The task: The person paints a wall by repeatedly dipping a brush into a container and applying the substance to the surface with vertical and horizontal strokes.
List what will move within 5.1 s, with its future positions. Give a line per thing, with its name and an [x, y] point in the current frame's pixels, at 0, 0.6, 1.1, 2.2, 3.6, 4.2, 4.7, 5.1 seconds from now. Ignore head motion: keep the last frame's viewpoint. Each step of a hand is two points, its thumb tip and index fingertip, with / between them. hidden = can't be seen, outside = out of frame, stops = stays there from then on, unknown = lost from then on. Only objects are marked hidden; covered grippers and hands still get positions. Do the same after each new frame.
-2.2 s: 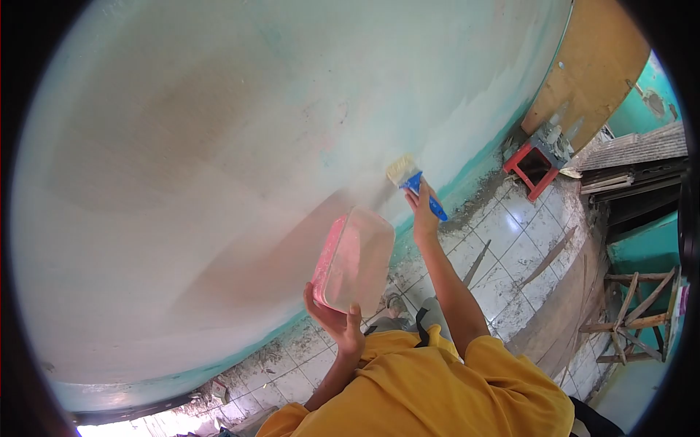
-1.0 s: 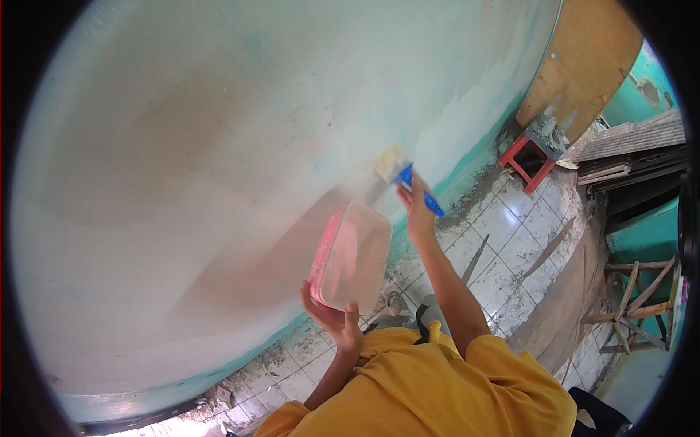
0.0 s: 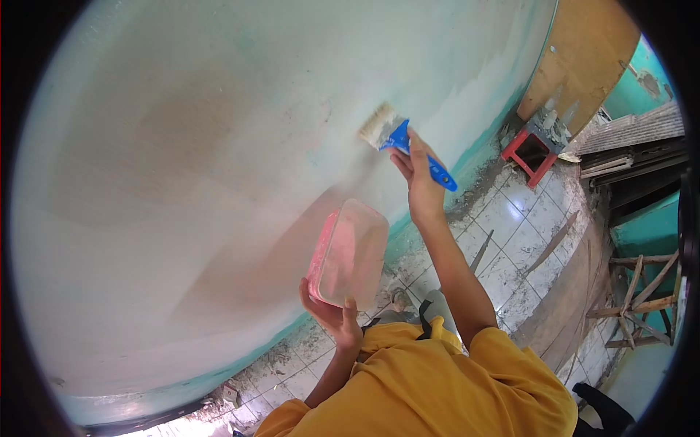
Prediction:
blue-handled paintbrush: [401, 140] [396, 147] [400, 180] [397, 191] [397, 189] [397, 188] [390, 202] [382, 185]
pink plastic container: [344, 253] [337, 254] hidden hidden [302, 296] [306, 298] [298, 297] [291, 296]
right hand: [417, 142]/[406, 132] [409, 147]/[402, 141] [411, 176]/[404, 172] [410, 187]/[401, 183] [404, 184]/[401, 182] [406, 184]/[401, 181] [400, 197]/[394, 193] [397, 185]/[390, 174]

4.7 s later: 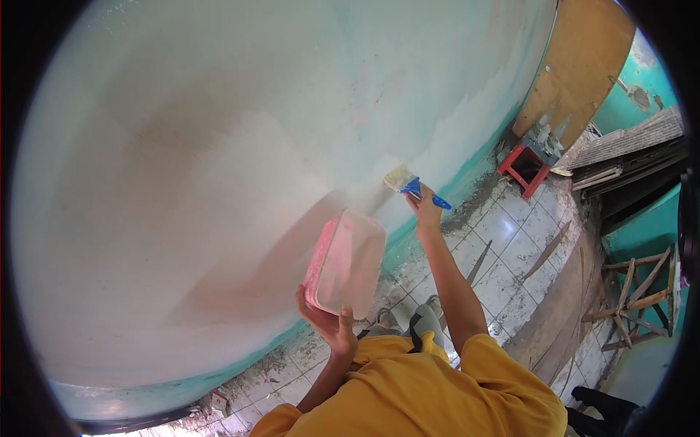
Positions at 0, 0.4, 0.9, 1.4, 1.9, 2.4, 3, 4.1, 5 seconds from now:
blue-handled paintbrush: [413, 188] [413, 166] [432, 199] [399, 247] [422, 244] [374, 222] [324, 237] [216, 152] [318, 222]
pink plastic container: [341, 258] [335, 256] [342, 253] [354, 261] [340, 264] [312, 292] [269, 316] [257, 328] [263, 325]
right hand: [423, 183]/[416, 181] [427, 166]/[419, 159] [453, 196]/[439, 194] [405, 233]/[402, 241] [443, 233]/[431, 237] [392, 218]/[387, 215] [337, 232]/[335, 228] [212, 147]/[236, 147] [324, 219]/[328, 224]

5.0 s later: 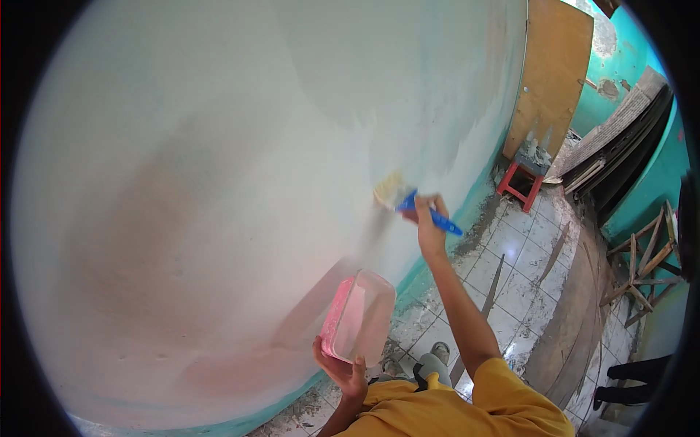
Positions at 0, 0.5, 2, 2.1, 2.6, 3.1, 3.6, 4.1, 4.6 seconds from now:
blue-handled paintbrush: [411, 202] [409, 136] [399, 231] [403, 232] [403, 218] [415, 164] [413, 179] [413, 236] [410, 241]
pink plastic container: [358, 318] [356, 315] [343, 320] [343, 321] [342, 321] [348, 320] [354, 320] stops
left hand: [362, 355]/[315, 337] [361, 354]/[314, 335] [347, 359]/[303, 339] [347, 357]/[304, 338] [346, 357]/[303, 339] [349, 357]/[306, 339] [356, 356]/[312, 336] [356, 356]/[313, 336] unknown
right hand: [419, 197]/[419, 203] [422, 130]/[420, 137] [407, 221]/[405, 231] [412, 219]/[409, 229] [412, 214]/[408, 214] [429, 161]/[421, 158] [422, 174]/[416, 175] [418, 230]/[415, 230] [417, 235]/[413, 236]

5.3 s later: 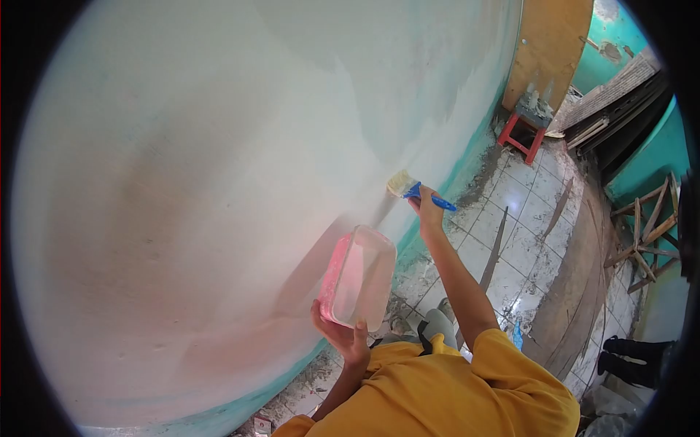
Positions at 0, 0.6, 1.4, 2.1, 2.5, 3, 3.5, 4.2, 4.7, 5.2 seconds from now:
blue-handled paintbrush: [416, 191] [412, 195] [414, 158] [431, 182] [409, 250] [431, 247] [424, 138] [386, 145] [389, 169] [368, 67]
pink plastic container: [358, 277] [353, 280] [348, 284] [352, 268] [355, 262] [358, 258] [364, 263] [350, 297] [329, 310] [321, 317]
right hand: [422, 183]/[418, 183] [420, 184]/[416, 184] [421, 150]/[419, 151] [442, 176]/[439, 178] [414, 236]/[414, 239] [441, 224]/[433, 239] [439, 126]/[428, 122] [396, 128]/[385, 134] [401, 160]/[388, 157] [381, 46]/[367, 53]

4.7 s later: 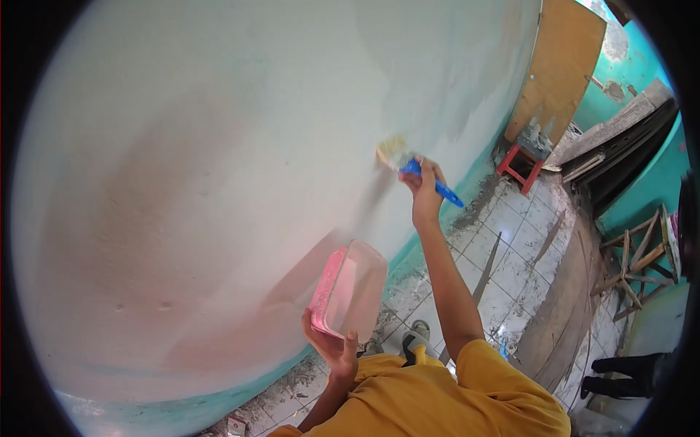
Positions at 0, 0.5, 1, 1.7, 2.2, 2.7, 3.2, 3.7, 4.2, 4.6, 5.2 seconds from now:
blue-handled paintbrush: [415, 168] [421, 76] [413, 177] [411, 177] [409, 110] [403, 75] [403, 182] [405, 152] [408, 30] [404, 192] [408, 168]
pink plastic container: [349, 291] [339, 297] [341, 292] [347, 291] [344, 297] [331, 309] [341, 307] [358, 309] [365, 308] [360, 311] [359, 311]
left hand: [354, 331]/[305, 311] [341, 337]/[296, 311] [343, 333]/[298, 308] [350, 329]/[306, 307] [347, 337]/[301, 314] [334, 349]/[290, 325] [348, 346]/[299, 325] [368, 348]/[315, 333] [376, 348]/[323, 335] [375, 349]/[319, 339] [373, 349]/[319, 340]
right hand: [427, 160]/[414, 158] [436, 62]/[421, 66] [421, 163]/[417, 167] [418, 162]/[414, 168] [419, 100]/[406, 99] [407, 59]/[398, 63] [405, 168]/[400, 176] [406, 139]/[400, 144] [409, 17]/[399, 28] [404, 175]/[402, 184] [411, 155]/[404, 159]

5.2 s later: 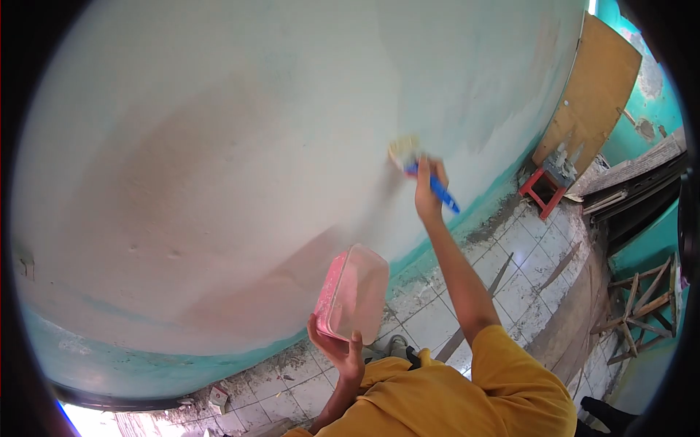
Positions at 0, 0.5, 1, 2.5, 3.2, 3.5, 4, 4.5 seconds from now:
blue-handled paintbrush: [420, 172] [429, 108] [430, 219] [412, 168] [419, 124] [414, 164] [410, 156] [440, 59]
pink plastic container: [352, 295] [353, 293] [350, 280] [349, 286] [353, 292] [355, 292] [353, 296] [351, 297]
right hand: [423, 160]/[418, 162] [434, 98]/[426, 104] [433, 206]/[430, 207] [416, 155]/[418, 151] [422, 108]/[424, 104] [415, 152]/[420, 149] [417, 141]/[417, 137] [453, 45]/[450, 45]

